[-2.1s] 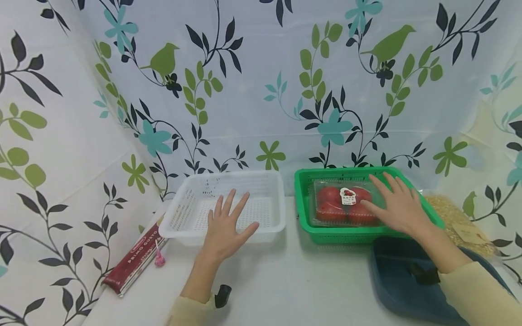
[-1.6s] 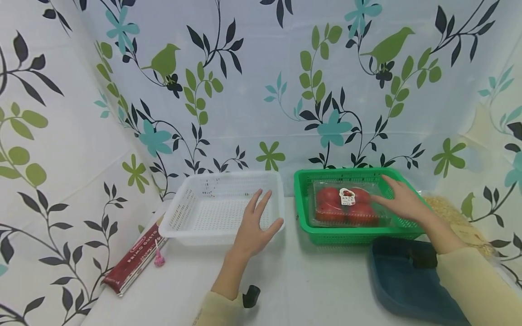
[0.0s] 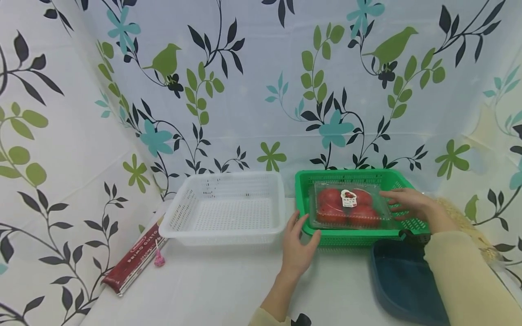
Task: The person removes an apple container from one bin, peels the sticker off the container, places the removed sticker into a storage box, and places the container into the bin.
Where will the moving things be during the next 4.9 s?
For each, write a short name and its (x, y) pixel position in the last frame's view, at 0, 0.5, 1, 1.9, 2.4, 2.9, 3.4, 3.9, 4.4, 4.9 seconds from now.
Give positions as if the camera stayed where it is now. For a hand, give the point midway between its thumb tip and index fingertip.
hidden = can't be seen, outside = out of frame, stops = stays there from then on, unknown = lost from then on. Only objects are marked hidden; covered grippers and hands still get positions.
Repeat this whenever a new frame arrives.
clear plastic container of red fruit: (348, 205) (349, 204) (349, 205) (348, 206) (349, 204) (349, 199) (353, 187) (353, 186) (351, 184) (337, 194)
white sticker with red fruit picture: (349, 198) (348, 198) (349, 198) (348, 197) (348, 195) (347, 190) (352, 175) (352, 173) (351, 171) (337, 180)
left hand: (310, 221) (309, 223) (310, 223) (309, 224) (309, 224) (309, 224) (310, 224) (306, 218) (296, 207) (284, 201)
right hand: (381, 193) (380, 197) (379, 202) (377, 197) (381, 196) (378, 190) (382, 178) (383, 177) (382, 174) (371, 180)

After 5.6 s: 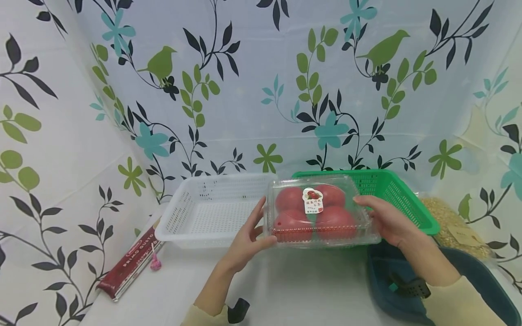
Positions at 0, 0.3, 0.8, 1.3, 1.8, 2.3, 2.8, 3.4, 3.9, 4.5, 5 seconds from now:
clear plastic container of red fruit: (316, 213) (308, 223) (299, 240) (294, 255) (292, 271) (291, 278) stops
white sticker with red fruit picture: (313, 201) (304, 210) (296, 228) (290, 241) (290, 259) (289, 268) stops
left hand: (267, 216) (258, 225) (248, 241) (240, 255) (240, 270) (241, 276) (241, 279) (241, 280) (241, 278) (239, 263) (254, 261)
right hand: (348, 197) (341, 204) (335, 220) (332, 230) (329, 247) (327, 259) (323, 264) (320, 266) (321, 266) (332, 247) (309, 233)

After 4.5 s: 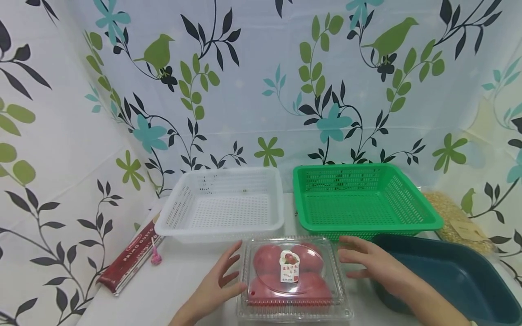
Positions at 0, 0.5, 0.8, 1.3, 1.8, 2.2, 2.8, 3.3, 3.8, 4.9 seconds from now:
left hand: (241, 258) (256, 256) (256, 257) stops
right hand: (335, 243) (311, 229) (293, 234) (283, 246) (281, 254) (283, 254) (284, 252) (285, 251) (287, 249) (290, 250)

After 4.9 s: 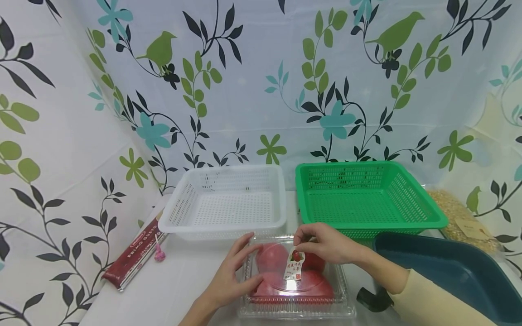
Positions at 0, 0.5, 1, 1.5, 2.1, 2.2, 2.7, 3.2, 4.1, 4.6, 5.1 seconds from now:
white sticker with red fruit picture: (294, 264) (299, 260) (316, 253) (349, 246) (384, 248) (387, 251) (393, 261) (393, 267) stops
right hand: (292, 248) (297, 245) (312, 240) (345, 235) (380, 238) (385, 241) (390, 251) (388, 257) (389, 239) (356, 236) (333, 241)

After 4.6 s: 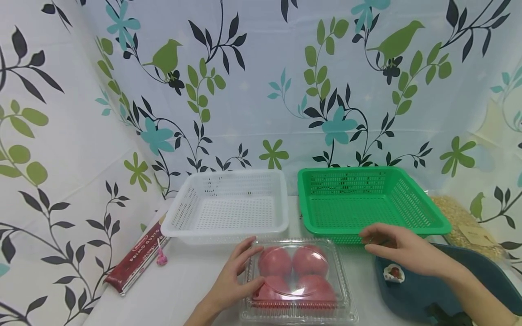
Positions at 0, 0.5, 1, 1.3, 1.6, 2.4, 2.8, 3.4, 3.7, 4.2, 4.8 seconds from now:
clear plastic container of red fruit: (295, 279) (295, 279) (295, 279) (295, 279) (295, 279) (296, 279) (298, 281) (296, 273) (294, 266) (291, 249) (272, 218)
left hand: (260, 261) (255, 256) (245, 250) (244, 253) (244, 255) (246, 256) (246, 256) (242, 247) (239, 241) (229, 234) (206, 236)
right hand: (358, 241) (335, 245) (335, 247) (332, 252) (329, 255) (331, 255) (337, 254) (337, 249) (335, 243) (329, 227) (306, 200)

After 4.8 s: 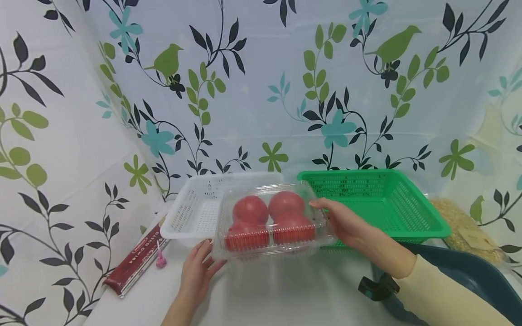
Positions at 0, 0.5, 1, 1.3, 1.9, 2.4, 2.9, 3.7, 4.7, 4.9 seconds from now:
clear plastic container of red fruit: (271, 220) (255, 205) (241, 192) (237, 191) (232, 195) (232, 201) (229, 202) (221, 205) stops
left hand: (206, 238) (197, 233) stops
right hand: (304, 202) (285, 187) (270, 175) (265, 175) (258, 179) (253, 183) (249, 186) (248, 197) (249, 192) (253, 191)

